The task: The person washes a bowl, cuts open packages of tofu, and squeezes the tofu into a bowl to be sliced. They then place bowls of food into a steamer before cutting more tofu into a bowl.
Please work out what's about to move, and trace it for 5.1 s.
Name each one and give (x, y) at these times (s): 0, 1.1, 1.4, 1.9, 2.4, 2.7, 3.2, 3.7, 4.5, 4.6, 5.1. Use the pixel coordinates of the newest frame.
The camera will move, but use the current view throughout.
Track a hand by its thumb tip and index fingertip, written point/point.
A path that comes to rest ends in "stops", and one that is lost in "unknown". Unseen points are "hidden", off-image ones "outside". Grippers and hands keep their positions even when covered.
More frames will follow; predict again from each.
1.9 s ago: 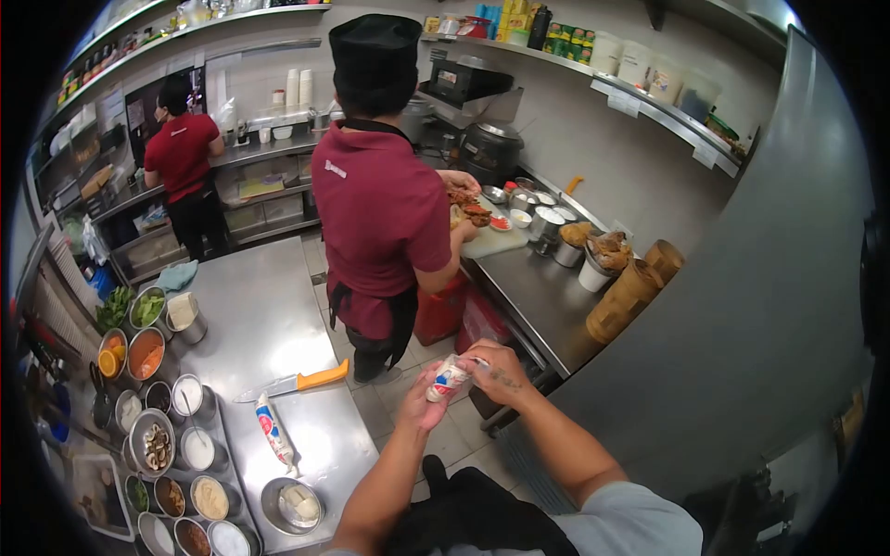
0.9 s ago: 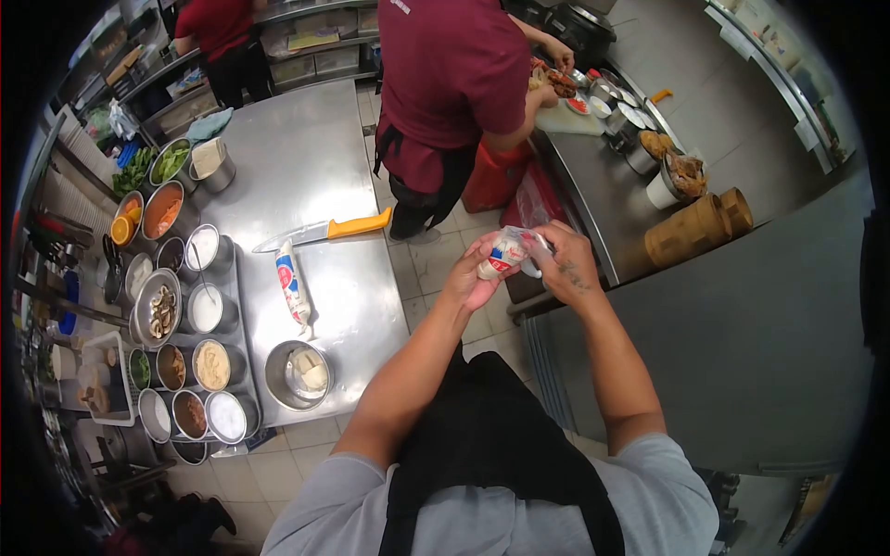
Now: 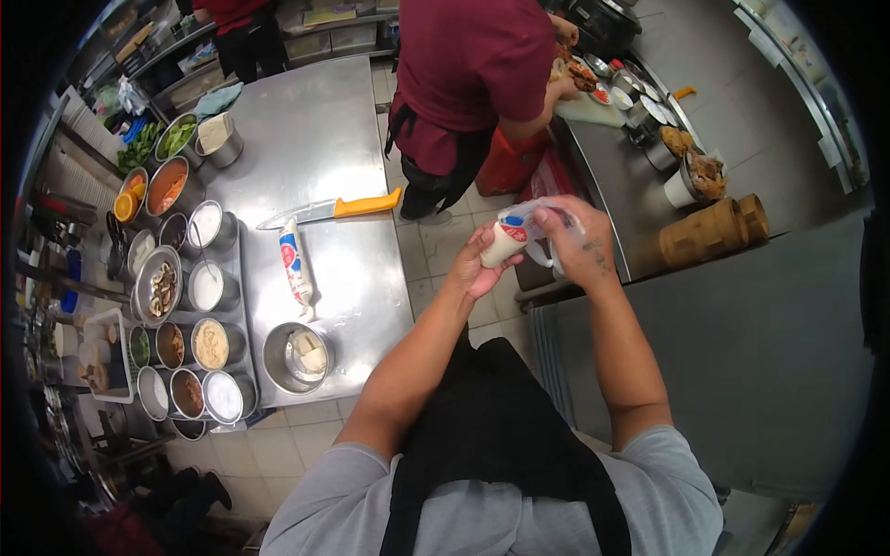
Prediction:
white tofu piece: (503, 242) (509, 226) (491, 232) (395, 264) (369, 335) (382, 384) (377, 448) (372, 490) (315, 499) (300, 496) (245, 490)
yellow-handled knife: (332, 208) (332, 208) (332, 208) (332, 208) (323, 212) (362, 238) (415, 415) (406, 472) (345, 490) (317, 491) (277, 500)
left hand: (486, 227)/(504, 215) (510, 218)/(498, 213) (510, 233)/(477, 225) (360, 265)/(387, 228) (311, 344)/(343, 302) (331, 404)/(355, 358) (343, 485)/(344, 442) (340, 520)/(342, 485) (291, 521)/(291, 490) (278, 521)/(274, 489) (234, 519)/(227, 485)
right hand: (541, 209)/(540, 203) (536, 212)/(515, 206) (480, 213)/(462, 228) (406, 267)/(388, 243) (354, 214)/(343, 197) (403, 258)/(386, 228) (476, 412)/(454, 403) (459, 475)/(437, 470) (383, 502)/(364, 492) (360, 507)/(338, 496) (303, 517)/(281, 509)

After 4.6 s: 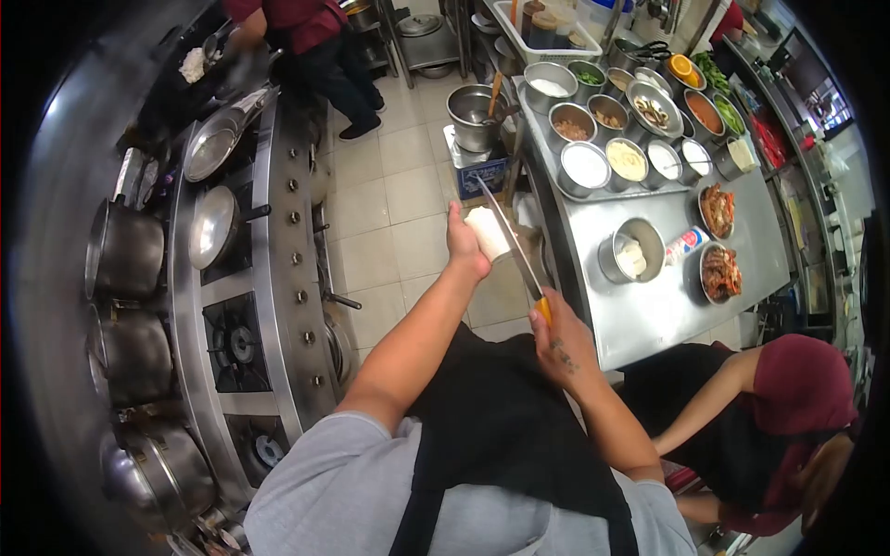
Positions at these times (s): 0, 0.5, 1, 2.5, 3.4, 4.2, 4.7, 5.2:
white tofu piece: (488, 232) (482, 166) (471, 142) (487, 143) (460, 132) (458, 137) (467, 144) (471, 153)
yellow-handled knife: (521, 259) (499, 200) (466, 171) (480, 167) (505, 170) (512, 181) (507, 193) (519, 198)
left hand: (450, 198)/(496, 203) (436, 141)/(482, 144) (436, 111)/(476, 121) (461, 112)/(495, 123) (470, 83)/(492, 132) (465, 91)/(490, 133) (475, 97)/(499, 144) (478, 108)/(501, 150)
right hand: (535, 312)/(543, 288) (517, 240)/(520, 214) (468, 202)/(480, 180) (476, 194)/(495, 181) (516, 194)/(527, 195) (526, 210)/(538, 208) (519, 217)/(531, 216) (534, 224)/(546, 227)

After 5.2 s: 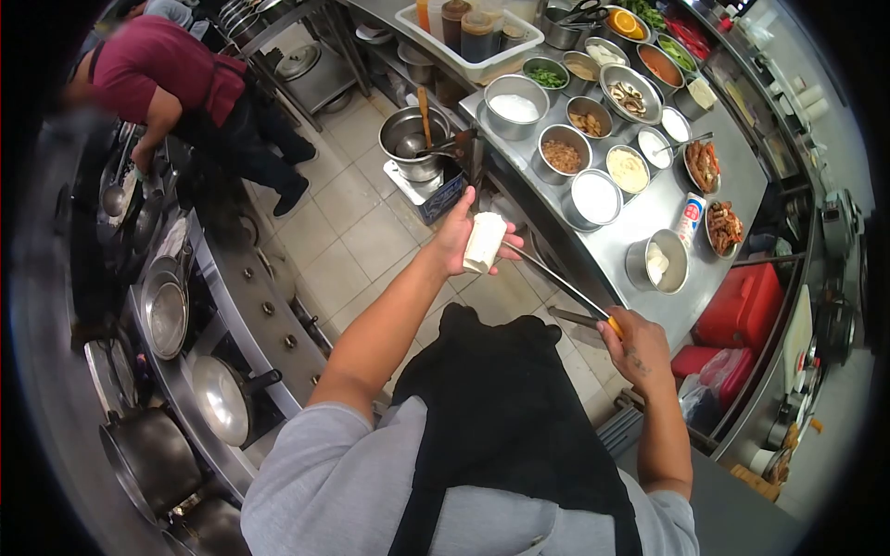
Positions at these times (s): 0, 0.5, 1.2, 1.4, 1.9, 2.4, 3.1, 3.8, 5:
white tofu piece: (484, 242) (502, 249) (640, 250) (674, 254) hidden hidden hidden hidden hidden
yellow-handled knife: (570, 291) (562, 294) (703, 344) (738, 324) (741, 294) (714, 379) (674, 394) (772, 289) (751, 188)
steel bowl of crab: (723, 228) (723, 228) (723, 228) (723, 228) (723, 228) (723, 228) (723, 228) (723, 228) (727, 246)
left hand: (467, 183)/(514, 224) (490, 184)/(534, 237) (666, 218)/(668, 247) (699, 251)/(690, 250) (689, 265)/(675, 245) (688, 265)/(692, 257) (725, 251)/(725, 247) (701, 251)/(694, 244) (723, 267)/(710, 257)
right hand: (601, 321)/(609, 313) (593, 314)/(598, 306) (708, 381)/(709, 378) (737, 359)/(735, 358) (746, 318)/(739, 319) (722, 374)/(718, 372) (686, 392)/(682, 398) (761, 312)/(769, 298) (763, 206)/(762, 191)

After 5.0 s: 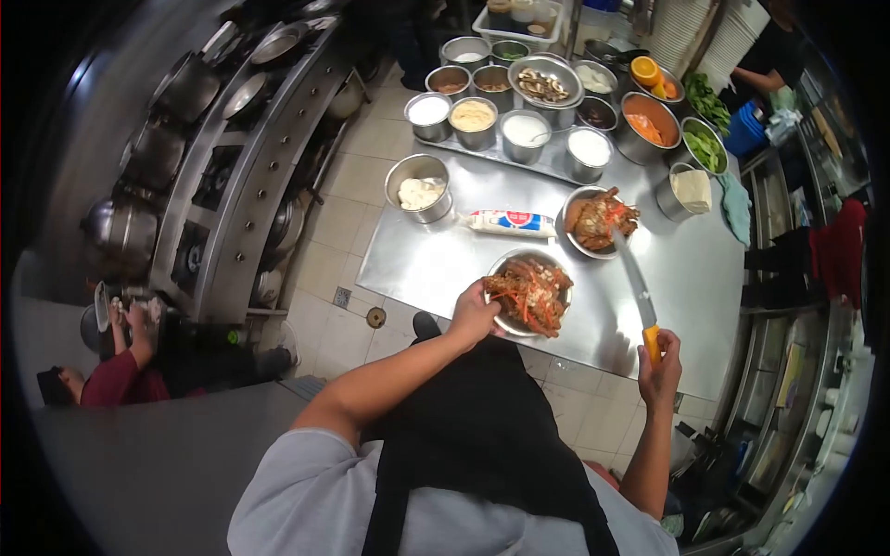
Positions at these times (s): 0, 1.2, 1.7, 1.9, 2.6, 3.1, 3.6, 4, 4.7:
yellow-handled knife: (640, 292) (570, 272) (570, 272) (570, 272) hidden hidden hidden hidden hidden
steel bowl of crab: (599, 221) (607, 216) (612, 182) (496, 136) (253, 118) (234, 104) (205, 121) (184, 144) (133, 188)
steel bowl of crab: (528, 293) (339, 314) (266, 267) (243, 236) (209, 187) (190, 215) stops
left hand: (498, 303)/(499, 280) (334, 341)/(326, 328) (263, 292)/(261, 282) (240, 258)/(238, 250) (211, 202)/(210, 203) (195, 224)/(193, 229) (196, 224)/(195, 232) (160, 228)/(161, 229) (83, 200)/(81, 207)
right hand: (647, 345)/(664, 329) (619, 233)/(618, 237) (633, 210)/(633, 211) (527, 164)/(527, 165) (271, 114)/(272, 118) (250, 96)/(250, 99) (220, 109)/(222, 113) (199, 132)/(201, 135) (142, 182)/(146, 183)

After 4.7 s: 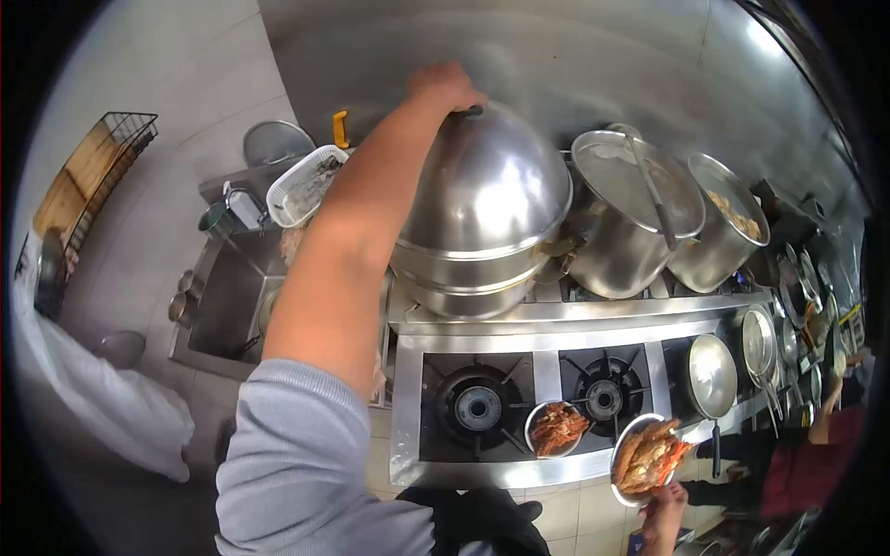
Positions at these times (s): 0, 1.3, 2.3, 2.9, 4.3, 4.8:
steel bowl of crab: (647, 459) (477, 242) stops
steel bowl of crab: (556, 428) (556, 428) (556, 428) (556, 430) hidden (468, 175)
domed steel steamer lid: (480, 174) (424, 118) (368, 121) (372, 111) (387, 110) (432, 126)
left hand: (483, 97)/(452, 87) (338, 50)/(331, 71) (331, 44)/(333, 72) (333, 44)/(324, 65) (324, 49)/(316, 68) (370, 45)/(358, 64)
right hand: (660, 481)/(655, 481) (516, 236)/(525, 228) (610, 348)/(610, 341) (557, 445)/(559, 447) (548, 202)/(548, 205) (566, 162)/(575, 155)

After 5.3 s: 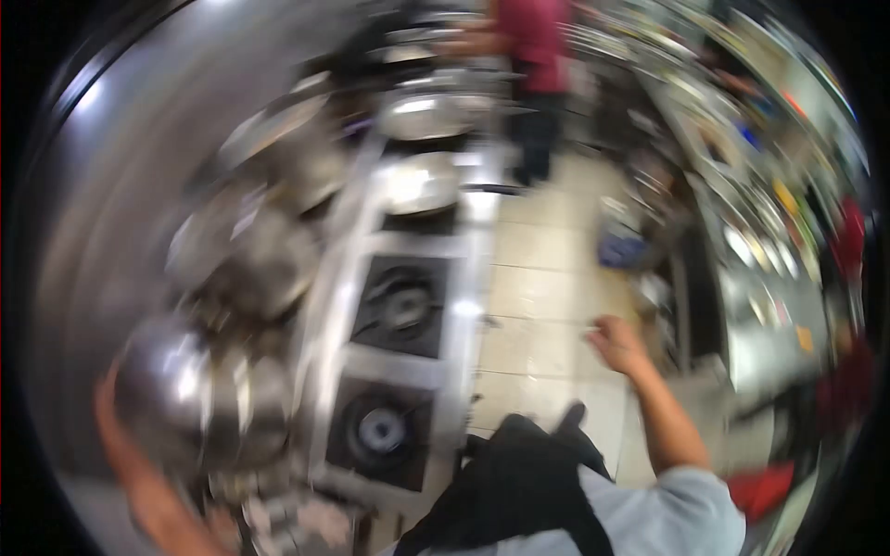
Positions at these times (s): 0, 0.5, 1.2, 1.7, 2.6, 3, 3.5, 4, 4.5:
domed steel steamer lid: (164, 389) (172, 410) (172, 410) (172, 410) (172, 410) (172, 410) (172, 410) hidden hidden
left hand: (118, 353)/(125, 359) (555, 302)/(551, 312) (513, 153)/(519, 151) (483, 169)/(483, 167) (485, 164)/(485, 163) (485, 164)/(484, 164) (485, 165)/(484, 165) (498, 171)/(502, 176) (661, 237)/(660, 239)
right hand: (590, 333)/(594, 321) (655, 360)/(654, 350) (640, 284)/(641, 294) (628, 264)/(632, 269) (631, 265)/(631, 266) (641, 275)/(637, 271) (637, 271)/(635, 270) (632, 255)/(635, 261) (643, 380)/(641, 385)

